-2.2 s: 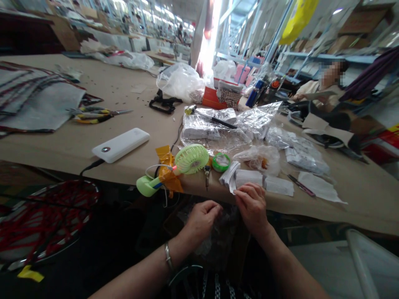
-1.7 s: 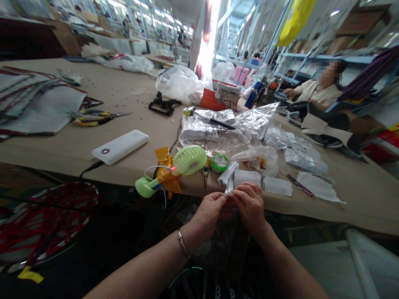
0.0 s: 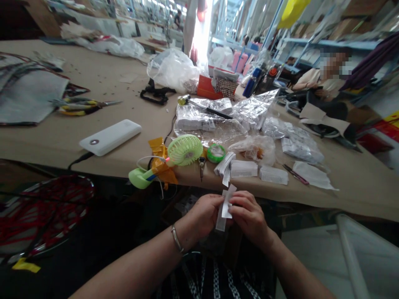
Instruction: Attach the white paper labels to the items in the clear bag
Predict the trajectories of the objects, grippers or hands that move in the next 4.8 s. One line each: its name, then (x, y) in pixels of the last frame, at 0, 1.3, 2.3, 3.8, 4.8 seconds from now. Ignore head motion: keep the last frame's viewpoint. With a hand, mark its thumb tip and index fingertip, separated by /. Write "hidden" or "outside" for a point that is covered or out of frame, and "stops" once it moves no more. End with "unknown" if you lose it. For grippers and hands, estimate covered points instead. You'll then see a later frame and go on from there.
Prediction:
white paper label set: (223, 213) (218, 214) (213, 212) (205, 223) (199, 197)
left hand: (231, 200)/(235, 202) (225, 201)/(226, 206) (221, 202)/(220, 204) (215, 207)/(216, 216) (202, 198)/(206, 203)
right hand: (234, 211)/(230, 213) (266, 188)/(268, 180) (217, 222)/(210, 222) (217, 212)/(213, 197) (203, 194)/(205, 197)

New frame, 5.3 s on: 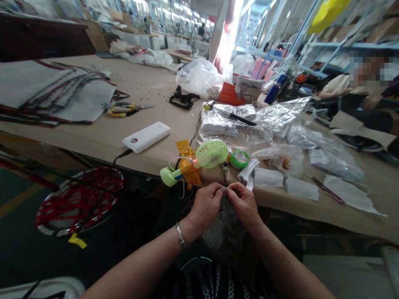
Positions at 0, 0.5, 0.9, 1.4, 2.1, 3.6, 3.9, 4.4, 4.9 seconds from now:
white paper label set: (250, 182) (250, 182) (250, 182) (250, 182) (251, 183) (243, 211) (246, 212) (240, 213) (240, 215)
left hand: (224, 190)/(227, 195) (224, 188)/(227, 194) (223, 190)/(226, 196) (211, 202)/(214, 199) (226, 214)/(229, 217) (251, 201)/(252, 205) (256, 204)/(257, 207) (249, 202)/(253, 207) (248, 204)/(250, 208)
right hand: (228, 190)/(228, 193) (228, 188)/(228, 191) (227, 191)/(227, 193) (247, 172)/(242, 166) (248, 199)/(251, 187) (274, 199)/(268, 198) (250, 219)/(244, 220) (267, 210)/(267, 196) (302, 202)/(297, 200)

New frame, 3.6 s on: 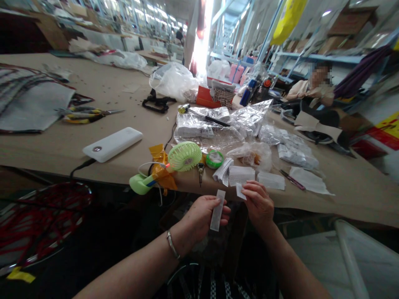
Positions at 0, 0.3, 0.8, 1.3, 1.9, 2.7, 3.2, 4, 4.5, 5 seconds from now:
white paper label set: (218, 210) (218, 210) (215, 212) (216, 214) (210, 212) (211, 219) (211, 227) (203, 222) (196, 220) (197, 194)
left hand: (224, 199)/(226, 202) (226, 202)/(229, 204) (222, 201)/(226, 204) (222, 202)/(224, 206) (218, 203)/(219, 204) (218, 204)/(222, 209) (221, 211)/(222, 217) (213, 207)/(216, 213) (207, 205)/(212, 212) (198, 193)/(202, 198)
right hand: (244, 194)/(240, 194) (222, 217)/(217, 219) (239, 206)/(238, 193) (270, 194)/(267, 192) (215, 222)/(210, 224) (227, 209)/(225, 197) (217, 213)/(210, 210) (213, 207)/(208, 197) (207, 200)/(208, 204) (204, 192)/(204, 194)

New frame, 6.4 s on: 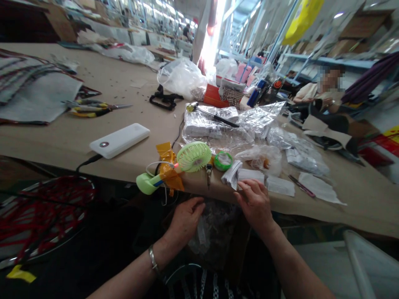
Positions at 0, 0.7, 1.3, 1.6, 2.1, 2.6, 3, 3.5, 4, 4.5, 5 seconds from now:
white paper label set: (234, 180) (232, 189) (234, 185) (235, 185) (232, 206) (228, 219) (232, 217) (230, 224) (227, 227) (223, 222) (220, 227)
left hand: (204, 205)/(207, 202) (230, 192)/(235, 199) (235, 191)/(239, 197) (236, 189)/(239, 193) (240, 204)/(240, 208) (236, 210)/(236, 214) (242, 208)/(244, 211) (237, 213)/(240, 218) (234, 215)/(237, 220) (231, 215)/(231, 216) (227, 215)/(231, 222)
right hand: (237, 193)/(237, 186) (237, 202)/(234, 202) (239, 195)/(237, 197) (241, 198)/(238, 197) (236, 227)/(232, 226) (250, 193)/(246, 190) (240, 223)/(234, 225) (266, 201)/(273, 187) (283, 202)/(278, 198) (225, 236)/(219, 236) (236, 227)/(236, 213)

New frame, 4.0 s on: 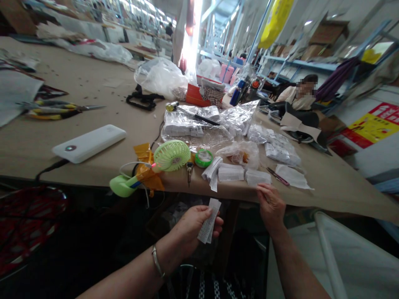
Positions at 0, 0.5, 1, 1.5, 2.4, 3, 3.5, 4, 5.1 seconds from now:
white paper label set: (209, 221) (203, 216) (200, 222) (201, 236) (191, 228) (190, 196) (190, 191) (189, 190) hidden
white paper label set: (214, 183) (214, 183) (214, 183) (214, 183) (214, 183) (214, 183) (214, 183) (214, 183) (211, 197)
left hand: (214, 209)/(217, 213) (209, 208)/(210, 210) (206, 209)/(210, 215) (210, 223)/(212, 229) (197, 215)/(201, 218) (187, 196)/(191, 198) (186, 191)/(190, 195) (186, 189)/(190, 194) (211, 197)/(214, 202)
right hand: (259, 192)/(255, 188) (204, 229)/(198, 231) (214, 219)/(214, 207) (208, 228)/(197, 221) (198, 207)/(198, 208) (192, 195)/(193, 197) (192, 191)/(192, 192) (192, 188)/(192, 191) (215, 213)/(212, 216)

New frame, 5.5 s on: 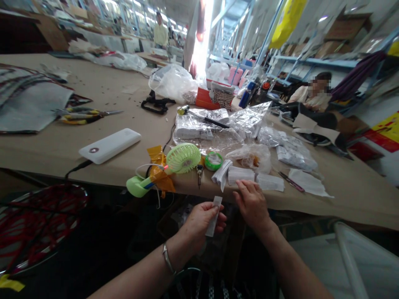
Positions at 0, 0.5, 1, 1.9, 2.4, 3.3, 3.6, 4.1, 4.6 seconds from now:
white paper label set: (213, 216) (215, 218) (216, 219) (214, 223) (210, 219) (214, 231) (213, 234) (208, 229) (202, 227)
left hand: (221, 207)/(222, 209) (222, 207)/(224, 210) (226, 210)/(228, 212) (221, 210)/(223, 215) (217, 210)/(216, 211) (219, 214)/(223, 221) (222, 217)/(225, 226) (216, 214)/(219, 223) (209, 212)/(214, 219)
right hand: (236, 194)/(234, 182) (243, 194)/(238, 194) (219, 229)/(213, 232) (271, 196)/(269, 194) (214, 232)/(207, 233) (222, 219)/(217, 206) (218, 221)/(213, 216) (215, 219)/(212, 204) (210, 208)/(211, 211)

